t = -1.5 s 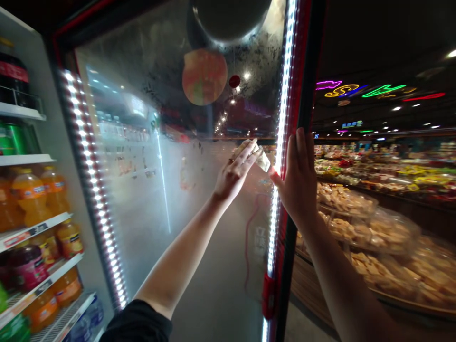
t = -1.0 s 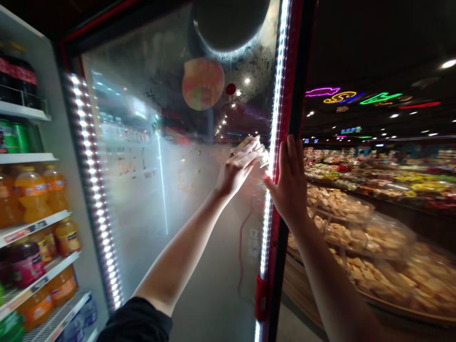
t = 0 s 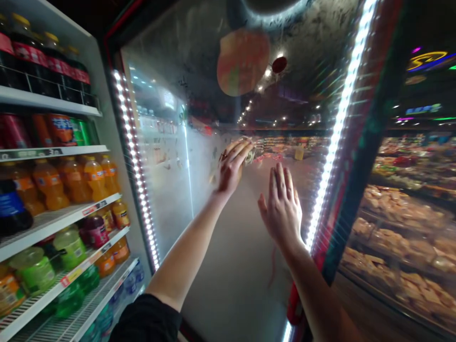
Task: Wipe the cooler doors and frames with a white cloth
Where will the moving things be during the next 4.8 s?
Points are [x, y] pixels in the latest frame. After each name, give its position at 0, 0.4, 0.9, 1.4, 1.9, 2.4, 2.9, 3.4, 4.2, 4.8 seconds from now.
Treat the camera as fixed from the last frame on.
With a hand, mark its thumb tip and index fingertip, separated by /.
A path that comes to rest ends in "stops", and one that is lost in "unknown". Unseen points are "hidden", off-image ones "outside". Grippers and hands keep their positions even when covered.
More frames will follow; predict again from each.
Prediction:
white cloth: [244, 152] [242, 152] [229, 151] [210, 149] [204, 150] [195, 147] [189, 146] [175, 138] [171, 141] [162, 144]
left hand: [243, 155]/[258, 140] [239, 157]/[255, 146] [226, 154]/[238, 144] [211, 152]/[219, 142] [204, 153]/[210, 141] [193, 149]/[199, 140] [189, 149]/[193, 140] [176, 140]/[179, 132] [171, 145]/[175, 137] [161, 146]/[165, 139]
right hand: [262, 192]/[277, 167] [249, 191]/[261, 170] [233, 187]/[242, 166] [222, 182]/[229, 164] [213, 183]/[218, 163] [203, 182]/[206, 164] [194, 178]/[196, 162] [190, 178]/[189, 161] [176, 175]/[172, 157] [175, 176]/[172, 159]

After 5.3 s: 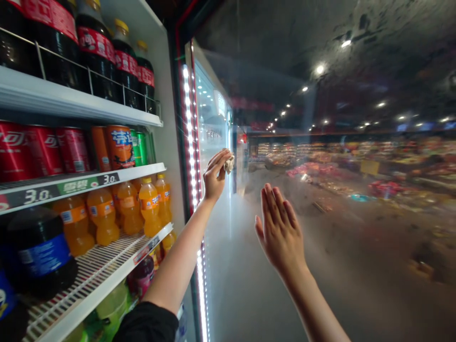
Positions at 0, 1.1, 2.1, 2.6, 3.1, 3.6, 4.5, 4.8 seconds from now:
white cloth: [228, 162] [205, 148] [212, 166] [213, 180] [225, 186] [237, 185] [267, 188] [275, 172]
left hand: [226, 164]/[233, 154] [204, 152]/[208, 140] [210, 169]/[214, 158] [214, 180]/[216, 169] [224, 187]/[229, 178] [236, 188]/[243, 177] [262, 192]/[276, 181] [269, 176]/[282, 162]
right hand: [258, 215]/[266, 191] [258, 216]/[262, 193] [259, 217]/[262, 193] [257, 217]/[260, 193] [259, 217]/[260, 193] [263, 224]/[261, 201] [288, 236]/[310, 214] [295, 240]/[314, 216]

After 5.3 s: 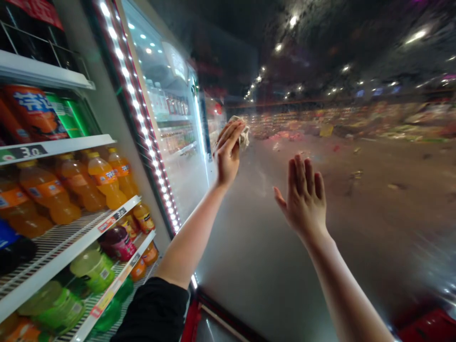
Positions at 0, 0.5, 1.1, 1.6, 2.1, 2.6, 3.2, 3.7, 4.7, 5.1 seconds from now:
white cloth: [241, 135] [257, 141] [296, 159] [317, 161] [346, 161] [370, 160] [402, 174] outside outside outside
left hand: [236, 140]/[247, 124] [251, 148]/[263, 131] [286, 163]/[308, 150] [307, 166]/[337, 154] [333, 167]/[359, 149] [354, 166]/[398, 150] [381, 179]/[444, 167] [422, 173]/outside outside outside
right hand: [275, 186]/[294, 160] [274, 187]/[293, 161] [312, 200]/[347, 175] [314, 204]/[349, 176] [356, 205]/[407, 175] [357, 205]/[416, 176] [425, 213]/outside outside outside outside

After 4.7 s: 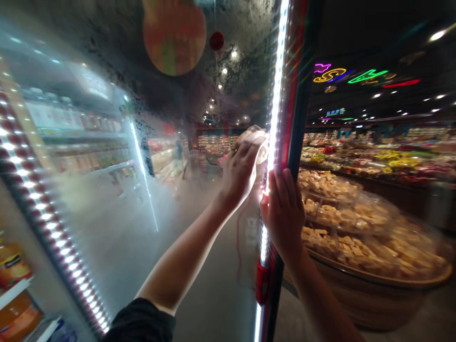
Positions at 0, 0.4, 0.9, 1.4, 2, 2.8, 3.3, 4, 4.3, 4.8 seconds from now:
white cloth: [259, 145] [249, 148] [250, 164] [249, 172] [239, 176] [186, 191] [191, 186] [163, 180] [146, 170] [128, 165]
left hand: [249, 151]/[273, 125] [237, 155]/[255, 137] [244, 172]/[262, 160] [245, 180]/[257, 170] [236, 186]/[248, 175] [186, 200]/[191, 183] [192, 195]/[197, 182] [161, 191]/[165, 176] [145, 181]/[149, 166] [130, 176]/[128, 162]
right hand: [266, 193]/[272, 171] [266, 196]/[274, 174] [266, 199]/[277, 180] [272, 204]/[274, 181] [267, 214]/[271, 187] [232, 214]/[234, 193] [224, 215]/[230, 193] [178, 213]/[180, 191] [167, 210]/[168, 188] [164, 207]/[165, 186]

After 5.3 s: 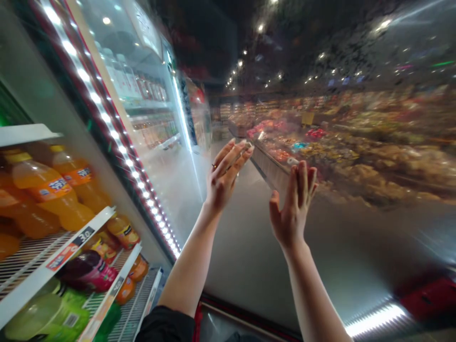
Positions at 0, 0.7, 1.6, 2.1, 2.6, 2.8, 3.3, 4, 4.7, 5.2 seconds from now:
white cloth: [244, 150] [218, 145] [186, 143] [168, 150] [154, 153] [143, 134] [152, 150] [156, 177] [186, 168] [194, 165]
left hand: [237, 165]/[252, 149] [212, 158]/[223, 141] [185, 156]/[192, 143] [168, 161]/[173, 149] [157, 160]/[157, 147] [144, 147]/[145, 130] [151, 162]/[156, 146] [158, 181]/[154, 166] [186, 181]/[187, 169] [192, 179]/[196, 165]
right hand: [275, 193]/[296, 168] [237, 185]/[256, 161] [207, 182]/[216, 159] [210, 181]/[219, 155] [195, 180]/[194, 155] [195, 179]/[196, 154] [196, 178]/[198, 153] [206, 187]/[215, 159] [207, 186]/[217, 158] [230, 192]/[245, 166]

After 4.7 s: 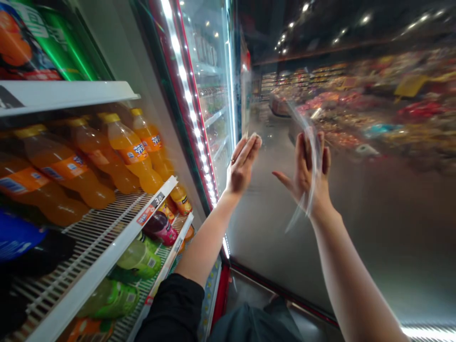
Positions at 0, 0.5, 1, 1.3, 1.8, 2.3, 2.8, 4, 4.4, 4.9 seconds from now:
white cloth: [253, 143] [265, 141] [288, 146] [304, 158] [337, 150] [360, 153] [419, 158] outside outside outside
left hand: [247, 160]/[257, 145] [257, 158]/[271, 141] [276, 164]/[296, 146] [288, 170]/[314, 155] [315, 168]/[351, 148] [335, 170]/[379, 150] [378, 177]/[453, 155] [439, 189]/outside outside outside
right hand: [275, 169]/[301, 133] [302, 180]/[343, 148] [303, 182]/[337, 147] [342, 194]/[400, 162] [350, 195]/[418, 167] [417, 208]/outside [437, 213]/outside outside outside unknown

